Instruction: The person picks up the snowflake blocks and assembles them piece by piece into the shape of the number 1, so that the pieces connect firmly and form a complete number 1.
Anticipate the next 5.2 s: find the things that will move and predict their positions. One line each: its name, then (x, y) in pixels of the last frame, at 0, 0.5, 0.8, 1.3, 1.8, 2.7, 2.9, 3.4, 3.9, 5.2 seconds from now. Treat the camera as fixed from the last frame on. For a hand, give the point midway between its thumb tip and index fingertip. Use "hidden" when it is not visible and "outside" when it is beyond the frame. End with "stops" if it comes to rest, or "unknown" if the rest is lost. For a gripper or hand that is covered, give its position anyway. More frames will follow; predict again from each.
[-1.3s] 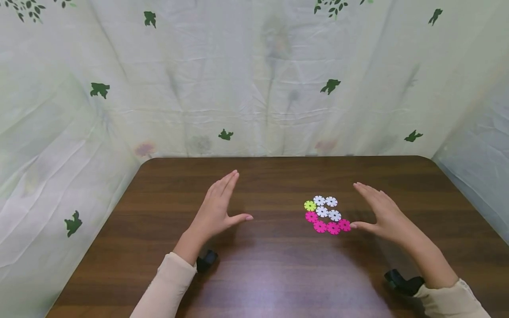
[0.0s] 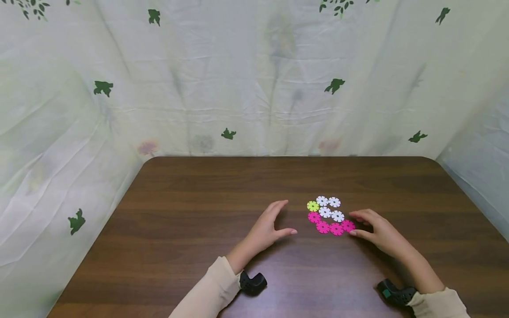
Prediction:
pink snowflake block: (313, 217) (313, 217) (313, 217) (314, 217) (313, 219) (309, 220) (308, 218) (304, 207) (296, 201) (297, 198)
pink snowflake block: (348, 226) (348, 226) (348, 226) (348, 226) (350, 226) (351, 225) (351, 224) (344, 216) (327, 201) (309, 193)
left hand: (285, 215) (298, 220) (301, 219) (307, 217) (307, 217) (306, 219) (305, 218) (301, 207) (291, 201) (291, 199)
right hand: (341, 223) (341, 224) (340, 225) (339, 225) (341, 226) (341, 225) (341, 223) (336, 216) (321, 202) (302, 196)

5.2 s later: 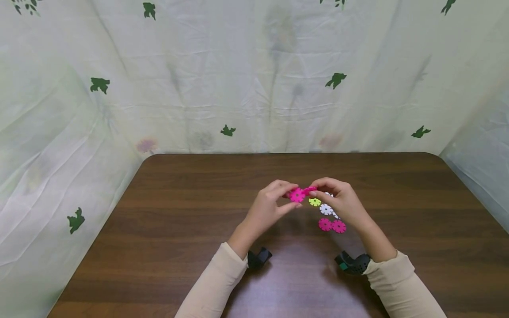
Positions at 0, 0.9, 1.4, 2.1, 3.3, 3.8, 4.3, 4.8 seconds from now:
pink snowflake block: (297, 195) (297, 198) (295, 195) (288, 197) (285, 195) stops
pink snowflake block: (309, 190) (308, 194) (307, 191) (300, 195) (296, 193) stops
pink snowflake block: (339, 226) (339, 226) (339, 226) (339, 226) (339, 226) (340, 228) (340, 217) (330, 198)
right hand: (303, 193) (301, 197) (301, 193) (297, 193) (329, 222) (329, 227) (329, 216) (321, 198)

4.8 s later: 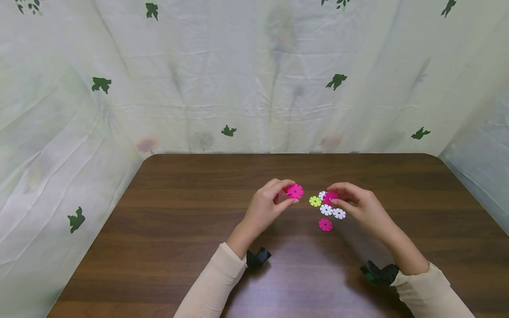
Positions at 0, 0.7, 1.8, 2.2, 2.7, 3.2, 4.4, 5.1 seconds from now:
pink snowflake block: (285, 194) (286, 196) (287, 195) (286, 195) (284, 203) stops
pink snowflake block: (295, 192) (297, 193) (297, 195) (295, 195) (292, 201) (288, 200) stops
pink snowflake block: (331, 199) (313, 189) (309, 193) (307, 192) (304, 198) (300, 198) stops
right hand: (322, 198) (306, 189) (302, 197) (302, 195) (299, 197) (299, 195) (318, 219) (317, 221)

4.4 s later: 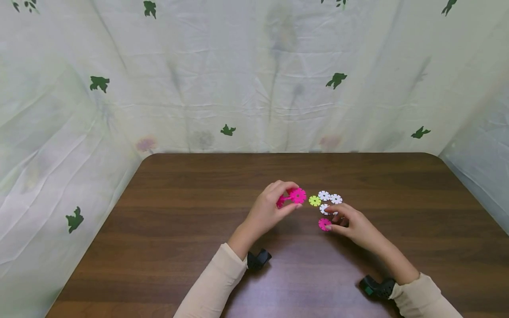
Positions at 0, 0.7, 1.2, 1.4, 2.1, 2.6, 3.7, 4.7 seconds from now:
pink snowflake block: (324, 224) (327, 223) (326, 207) (322, 200) (312, 195) (309, 196) (307, 199) (302, 202)
right hand: (318, 219) (317, 220) (319, 208) (316, 202) (306, 198) (305, 199) (300, 199) (312, 194)

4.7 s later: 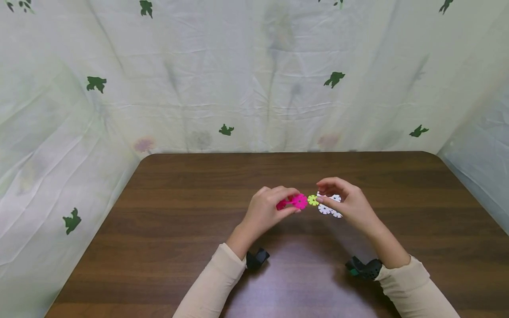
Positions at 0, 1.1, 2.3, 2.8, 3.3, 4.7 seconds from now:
white snowflake block: (336, 213) (337, 211) (333, 200) (318, 195) (308, 197) (307, 198)
right hand: (310, 194) (330, 213) (328, 200) (313, 196) (304, 199) (301, 200)

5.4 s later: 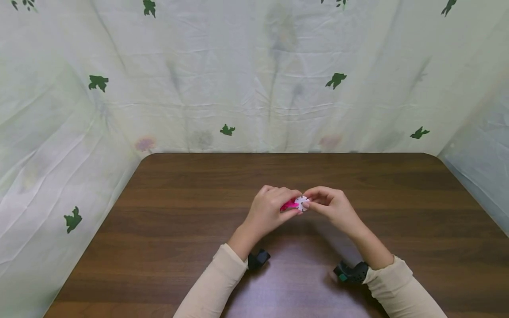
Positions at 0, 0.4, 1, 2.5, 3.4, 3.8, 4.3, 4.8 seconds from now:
white snowflake block: (325, 210) (325, 210) (325, 210) (326, 206) (312, 197) stops
right hand: (297, 202) (299, 197) (318, 198) (318, 206) (308, 198) (304, 199) stops

